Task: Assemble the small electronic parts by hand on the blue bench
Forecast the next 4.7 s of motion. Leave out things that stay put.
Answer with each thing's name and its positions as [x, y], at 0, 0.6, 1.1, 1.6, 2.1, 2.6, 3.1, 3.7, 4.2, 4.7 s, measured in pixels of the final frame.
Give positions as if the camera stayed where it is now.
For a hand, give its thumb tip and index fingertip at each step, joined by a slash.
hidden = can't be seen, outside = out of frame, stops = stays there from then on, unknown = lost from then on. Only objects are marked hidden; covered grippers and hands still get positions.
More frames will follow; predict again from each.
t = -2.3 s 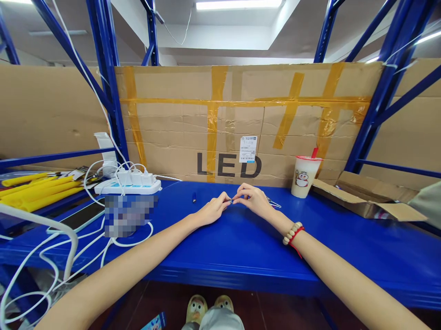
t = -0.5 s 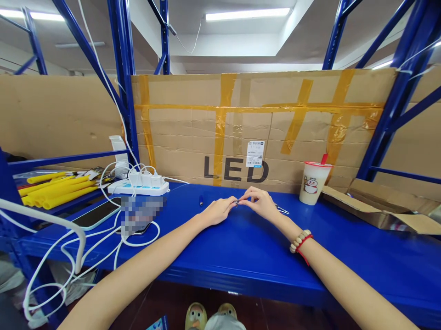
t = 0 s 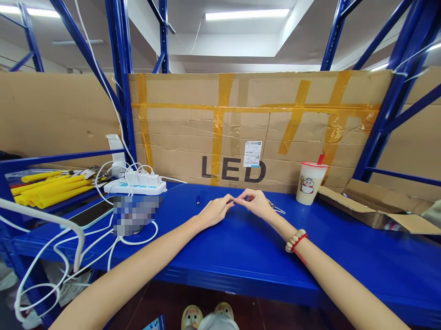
right hand: [234, 199]/[237, 201] [234, 198]/[235, 199] [235, 199]/[233, 197] [236, 199]/[234, 198] [235, 205]/[237, 204] [235, 206]/[236, 207] [233, 203]/[235, 206] [234, 200]/[239, 208] [234, 205]/[240, 211] [234, 197]/[237, 201]

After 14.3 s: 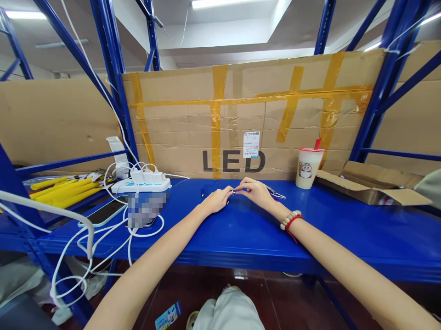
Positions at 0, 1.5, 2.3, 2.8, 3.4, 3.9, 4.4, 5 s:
right hand: [237, 191]/[235, 192] [239, 193]/[239, 190] [238, 194]/[240, 193] [237, 192]/[241, 196] [238, 186]/[239, 181] [237, 188]/[236, 184] [237, 191]/[238, 191] [237, 191]/[239, 192]

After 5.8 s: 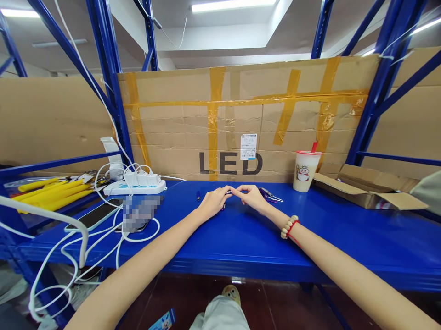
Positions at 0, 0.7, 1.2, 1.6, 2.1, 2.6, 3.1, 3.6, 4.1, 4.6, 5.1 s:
small silver metal cap: [231, 191] [229, 193] [231, 195] [231, 197] [235, 198] [231, 231] [231, 231] [220, 230] [226, 210] stops
dark blue pen-like barrel: [227, 193] [226, 195] [227, 196] [227, 198] [230, 200] [229, 198] [222, 194] [223, 193] [222, 206] stops
left hand: [230, 194]/[233, 191] [228, 195]/[228, 195] [230, 198]/[230, 197] [230, 199]/[231, 199] [233, 201]/[235, 202] [231, 199]/[232, 200] [226, 194]/[224, 194] [227, 192]/[225, 193] [225, 191]/[222, 194] [227, 191]/[222, 195] [229, 192]/[226, 194]
right hand: [231, 190]/[234, 197] [231, 195]/[232, 193] [232, 196]/[233, 194] [232, 197]/[234, 198] [234, 200]/[238, 203] [228, 203]/[230, 205] [226, 226]/[221, 221] [220, 233]/[219, 231] [227, 212]/[230, 211] [228, 209]/[232, 208] [229, 209]/[229, 206]

